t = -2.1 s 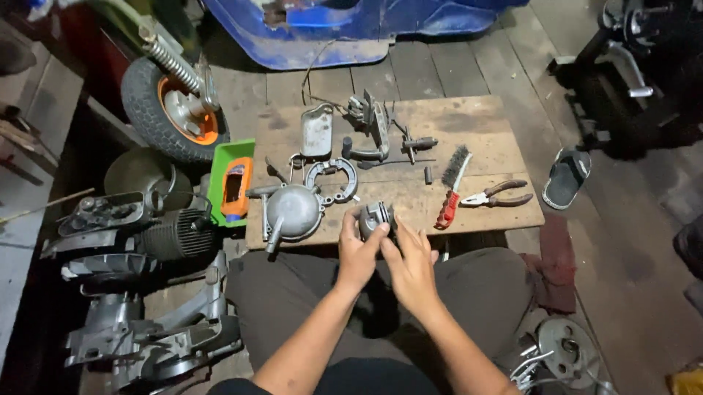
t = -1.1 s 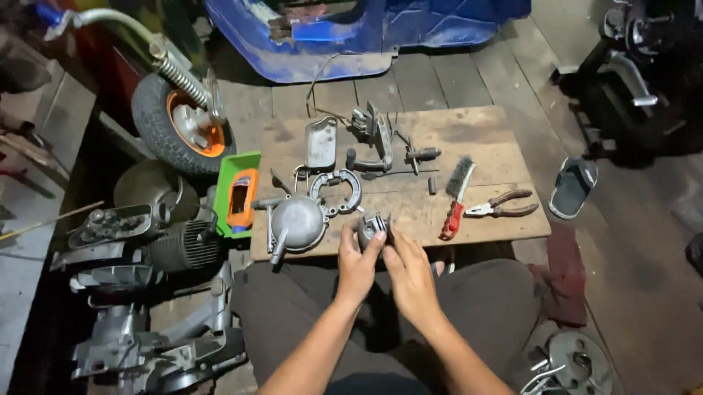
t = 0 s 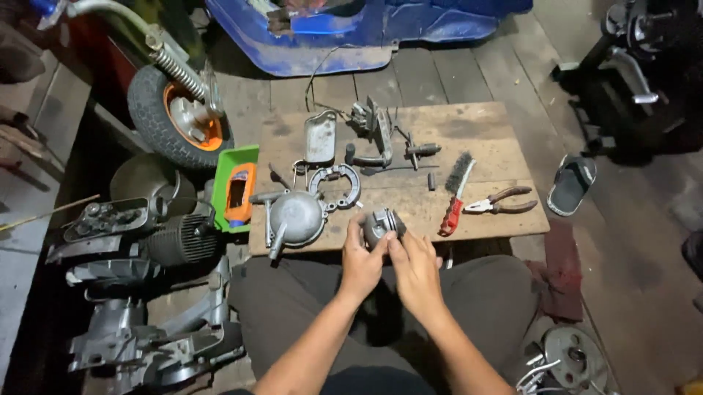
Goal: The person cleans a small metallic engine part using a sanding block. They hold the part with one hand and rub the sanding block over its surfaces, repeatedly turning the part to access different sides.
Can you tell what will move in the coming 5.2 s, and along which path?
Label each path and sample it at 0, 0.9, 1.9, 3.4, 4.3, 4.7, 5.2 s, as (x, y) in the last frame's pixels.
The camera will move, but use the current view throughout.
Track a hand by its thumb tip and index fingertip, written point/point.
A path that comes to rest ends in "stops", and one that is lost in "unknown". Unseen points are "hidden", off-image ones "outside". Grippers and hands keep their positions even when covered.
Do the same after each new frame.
small metal piston: (380, 226) (377, 220) (380, 223) (384, 204) (378, 204) stops
small dark sanding block: (400, 225) (398, 219) (399, 222) (403, 197) (396, 189) hidden hidden
left hand: (389, 230)/(370, 212) (387, 228)/(369, 215) (386, 227)/(375, 215) (384, 224)/(384, 182) (376, 209)/(378, 187) (376, 208)/(375, 192) (374, 209)/(373, 194)
right hand: (393, 236)/(391, 228) (392, 233)/(391, 231) (390, 233)/(391, 224) (404, 204)/(406, 202) (370, 203)/(391, 185) (371, 199)/(388, 182) (367, 197)/(387, 184)

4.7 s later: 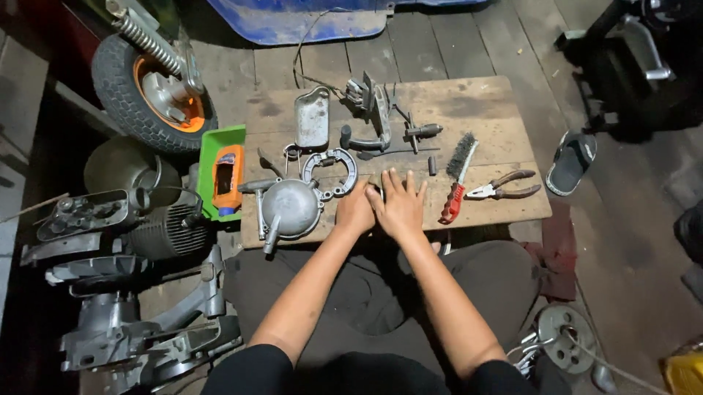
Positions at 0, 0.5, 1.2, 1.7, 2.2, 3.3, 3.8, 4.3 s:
right hand: (369, 192)/(386, 173) (365, 190)/(386, 174) (363, 185)/(385, 174) (362, 187)/(383, 173) (366, 193)/(387, 175) (368, 196)/(389, 177) (367, 205)/(391, 182) (364, 217)/(391, 189)

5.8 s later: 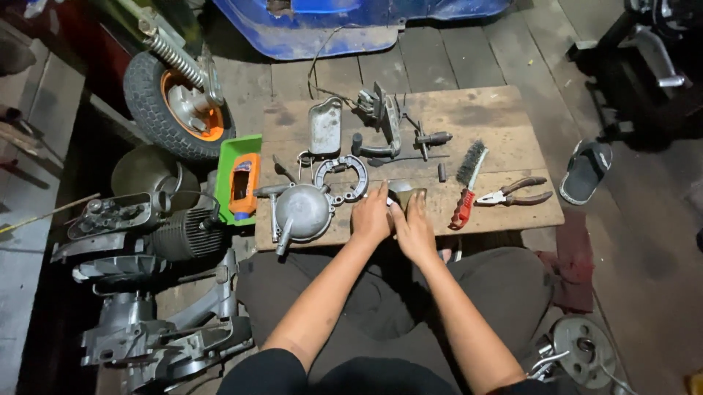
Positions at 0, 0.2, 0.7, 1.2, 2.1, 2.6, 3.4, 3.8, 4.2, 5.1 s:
left hand: (390, 208)/(384, 179) (390, 217)/(383, 178) (394, 222)/(389, 180) (392, 215)/(389, 178) (392, 216)/(391, 181) (387, 210)/(390, 178) stops
right hand: (396, 205)/(417, 192) (402, 204)/(418, 193) (407, 200)/(412, 188) (403, 201)/(411, 188) (402, 200)/(411, 190) (391, 211)/(410, 194) stops

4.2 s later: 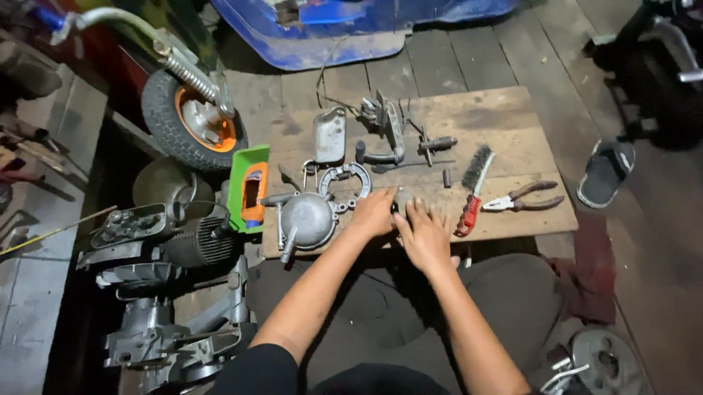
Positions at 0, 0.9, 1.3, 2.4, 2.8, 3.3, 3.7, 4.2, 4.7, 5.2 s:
right hand: (397, 220)/(411, 201) (396, 218)/(411, 199) (394, 219)/(410, 199) (395, 213)/(410, 195) (398, 213)/(408, 197) (399, 213)/(408, 195) (406, 208)/(413, 194) stops

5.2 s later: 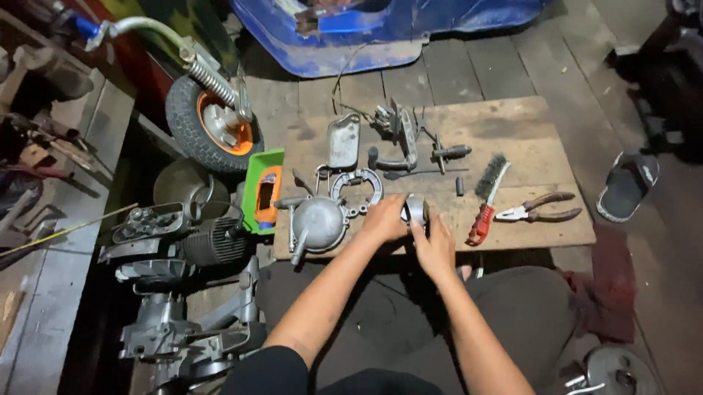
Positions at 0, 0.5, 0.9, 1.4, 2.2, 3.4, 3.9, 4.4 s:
left hand: (413, 224)/(405, 190) (412, 233)/(405, 193) (412, 230)/(404, 190) (411, 227)/(405, 193) (412, 226)/(405, 190) (404, 222)/(404, 192) (413, 225)/(399, 193) (406, 229)/(394, 214)

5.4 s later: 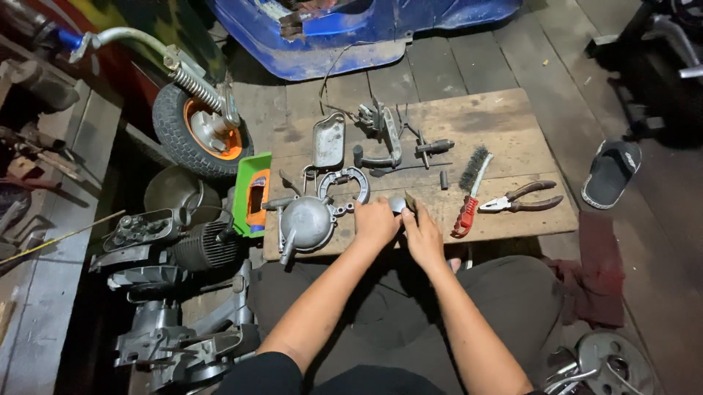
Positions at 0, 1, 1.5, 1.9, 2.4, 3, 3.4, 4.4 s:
left hand: (403, 215)/(383, 208) (397, 218)/(387, 205) (396, 217)/(389, 200) stops
right hand: (408, 213)/(418, 200) (392, 219)/(411, 200) stops

